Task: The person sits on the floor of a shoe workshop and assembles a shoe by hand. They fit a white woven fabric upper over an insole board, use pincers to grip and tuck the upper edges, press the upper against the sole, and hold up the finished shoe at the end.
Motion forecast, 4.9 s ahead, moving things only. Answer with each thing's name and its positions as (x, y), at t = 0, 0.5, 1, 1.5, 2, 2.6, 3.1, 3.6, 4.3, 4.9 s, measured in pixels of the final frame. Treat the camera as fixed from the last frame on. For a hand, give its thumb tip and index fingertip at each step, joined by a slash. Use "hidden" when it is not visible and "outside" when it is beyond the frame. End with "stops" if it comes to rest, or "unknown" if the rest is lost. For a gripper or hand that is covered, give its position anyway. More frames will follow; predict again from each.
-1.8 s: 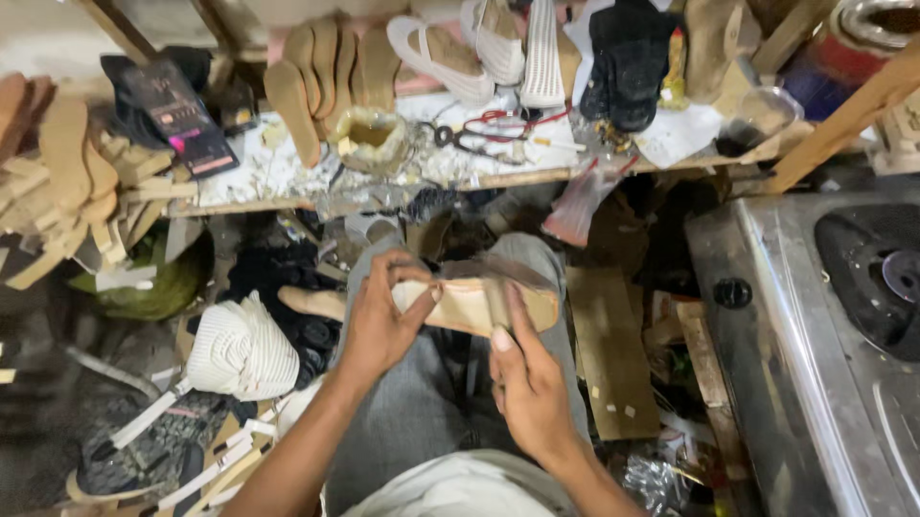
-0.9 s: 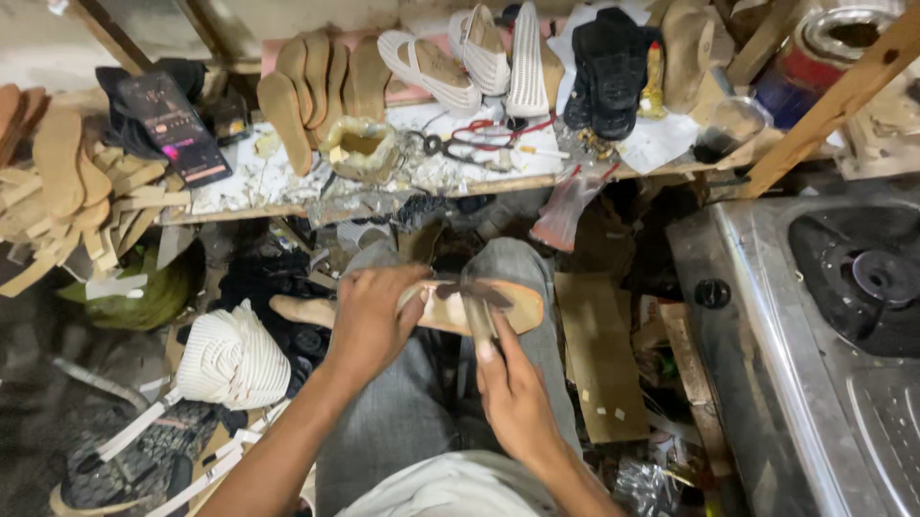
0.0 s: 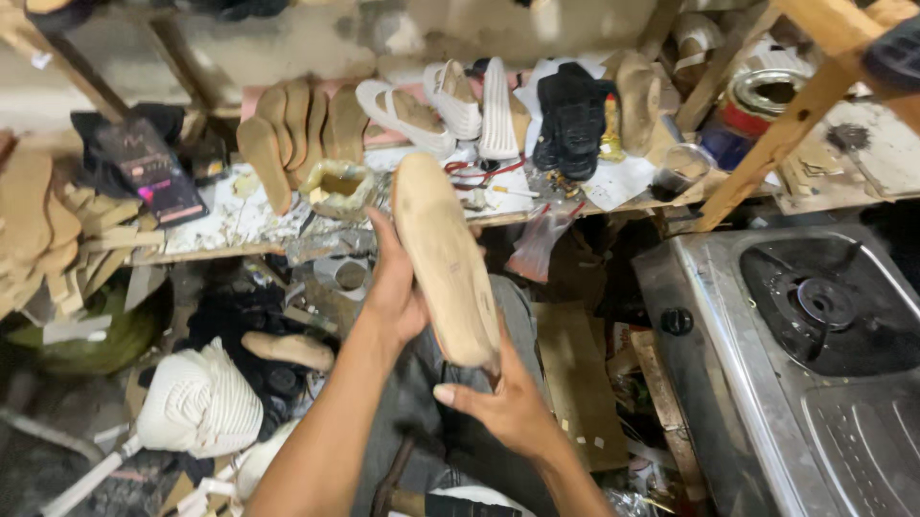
wooden shoe last with tan insole: (444, 261) (442, 278) (381, 319) (371, 297) (388, 289) (385, 295) (393, 284) stops
dark metal pincers: (431, 187) (431, 187) (431, 187) (445, 166) (413, 196) stops
left hand: (383, 214)/(462, 215) (385, 225)/(452, 213) (355, 287)/(386, 272) (360, 283)/(383, 265) (379, 276)/(402, 267) (378, 286)/(395, 269) (389, 275)/(409, 263) (390, 272)/(412, 269) (390, 270)/(413, 260) (396, 272)/(420, 267)
right hand: (442, 392)/(483, 300) (461, 361)/(487, 318) (456, 287)/(451, 267) (464, 166)/(460, 161) (436, 207)/(429, 194) (482, 185)/(470, 168) (460, 173)/(450, 165) (423, 166)/(405, 162) (457, 156)/(447, 146) (446, 165)/(445, 163)

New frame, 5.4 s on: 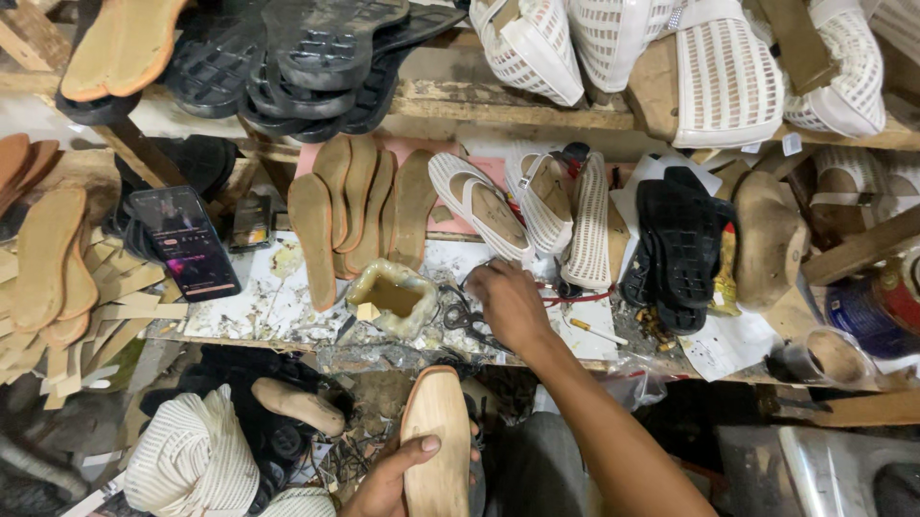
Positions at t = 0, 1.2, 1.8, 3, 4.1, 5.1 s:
wooden shoe last with tan insole: (437, 448) (428, 439) (440, 452) outside outside outside
left hand: (435, 439)/(457, 411) (425, 438)/(457, 415) (440, 435)/(473, 427) outside/(570, 505) stops
right hand: (474, 294)/(473, 288) (508, 287)/(506, 274) (520, 308)/(517, 303) outside outside outside

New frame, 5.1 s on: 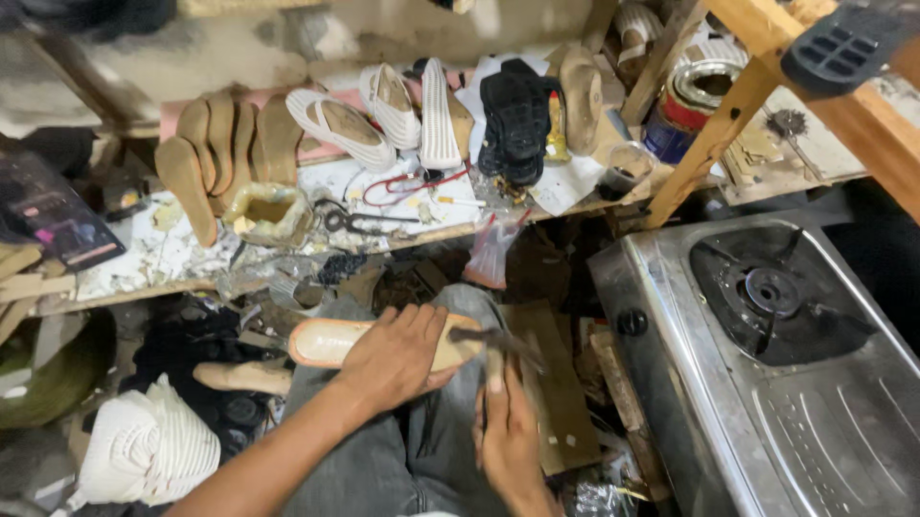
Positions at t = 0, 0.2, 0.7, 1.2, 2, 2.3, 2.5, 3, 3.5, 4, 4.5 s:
wooden shoe last with tan insole: (385, 342) (383, 343) (379, 341) (379, 331) (379, 330) (397, 305) (439, 306) (575, 323) (820, 228) (799, 285) (532, 297)
cobbler's hammer with wooden handle: (496, 355) (537, 369) (539, 370) (491, 371) hidden hidden hidden hidden hidden hidden hidden
left hand: (452, 375)/(438, 313) (449, 375)/(436, 315) (447, 373)/(433, 313) (446, 366)/(435, 308) (340, 264)/(417, 255) (373, 246)/(451, 259) (407, 253)/(485, 262) (467, 273)/(489, 283) (361, 312)/(393, 308) (428, 309)/(455, 306) (499, 295)/(509, 281)
right hand: (507, 386)/(492, 389) (520, 393)/(518, 365) (536, 392)/(513, 401) (487, 387)/(492, 356) (423, 424)/(450, 351) (511, 369)/(492, 332) (471, 385)/(499, 325) (599, 367)/(581, 356) (808, 246)/(816, 243) (824, 313)/(806, 313) (538, 366)/(540, 337)

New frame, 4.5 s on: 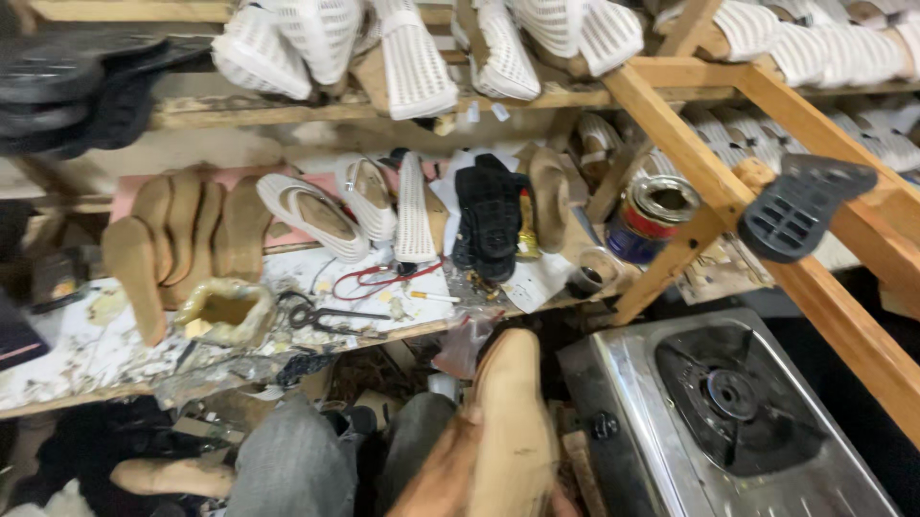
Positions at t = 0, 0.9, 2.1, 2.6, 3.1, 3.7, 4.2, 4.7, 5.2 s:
wooden shoe last with tan insole: (510, 428) (357, 472) (333, 486) (361, 463) (356, 473) stops
left hand: (474, 415)/(483, 392) (299, 514)/(299, 439) outside outside outside outside outside outside outside
right hand: (511, 482)/(512, 445) (457, 421)/(457, 406) (418, 442)/(410, 404) (400, 409)/(414, 398) (449, 429)/(467, 426) outside outside outside outside

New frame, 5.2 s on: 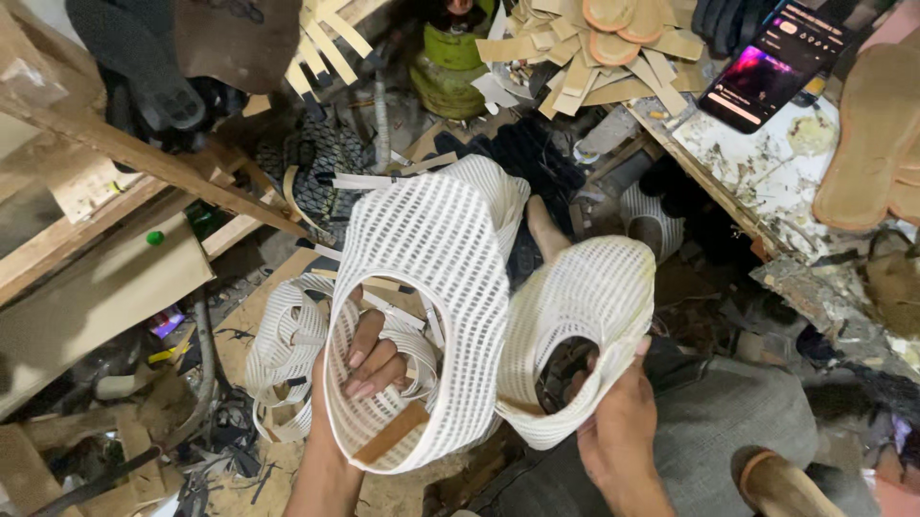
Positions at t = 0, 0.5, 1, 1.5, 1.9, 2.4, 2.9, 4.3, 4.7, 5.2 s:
wooden shoe last with tan insole: (788, 487) (788, 487) (788, 487) (788, 487) (788, 487) outside outside outside outside outside
white woven shoe upper: (417, 319) (536, 346) (550, 387) outside outside outside outside outside (766, 508) outside
white woven shoe upper: (575, 337) (441, 373) stops
left hand: (345, 312)/(359, 324) (497, 350)/(511, 317) (548, 385)/(561, 335) outside/(790, 454) outside/(815, 505) outside/(827, 515) outside outside/(873, 476) outside/(856, 496) outside
right hand: (625, 354)/(597, 348) (640, 329)/(594, 319) (721, 380)/(668, 345) outside outside outside outside outside outside outside

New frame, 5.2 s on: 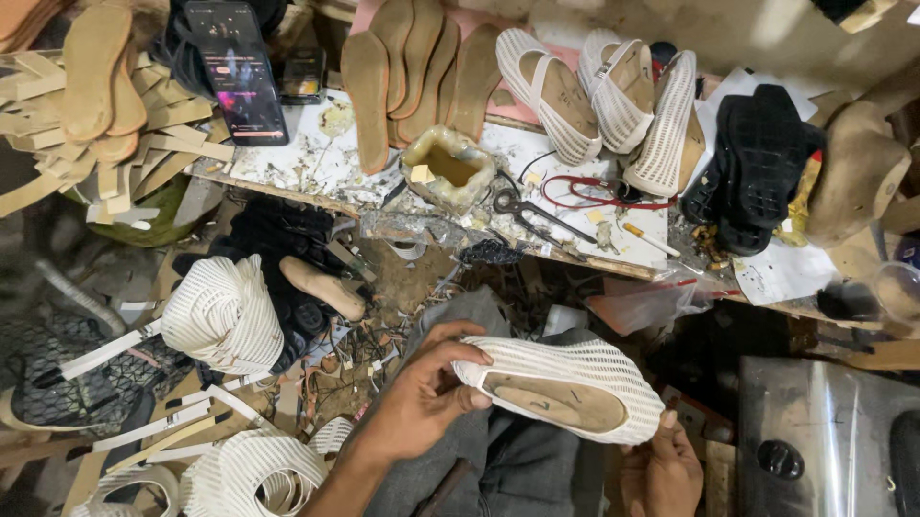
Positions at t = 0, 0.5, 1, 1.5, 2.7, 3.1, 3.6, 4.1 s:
wooden shoe last with tan insole: (558, 399) (556, 396) (532, 368) (524, 361) (508, 342) (500, 327) (508, 330) (507, 340)
white woven shoe upper: (561, 388) (551, 378) (531, 363) (520, 348) (512, 337) (504, 328) (518, 331) (520, 335)
left hand: (486, 400)/(487, 361) (445, 353)/(459, 351) (427, 329)/(439, 330) (422, 325)/(432, 329) (472, 337)/(436, 294) (471, 311)/(433, 273) (474, 328)/(440, 275) (445, 326)/(419, 277)
right hand: (671, 411)/(652, 408) (656, 397)/(639, 391) (636, 381)/(620, 379) (622, 357)/(605, 352) (608, 375)/(597, 360) (592, 381)/(577, 365) (621, 374)/(603, 366) (634, 375)/(614, 368)

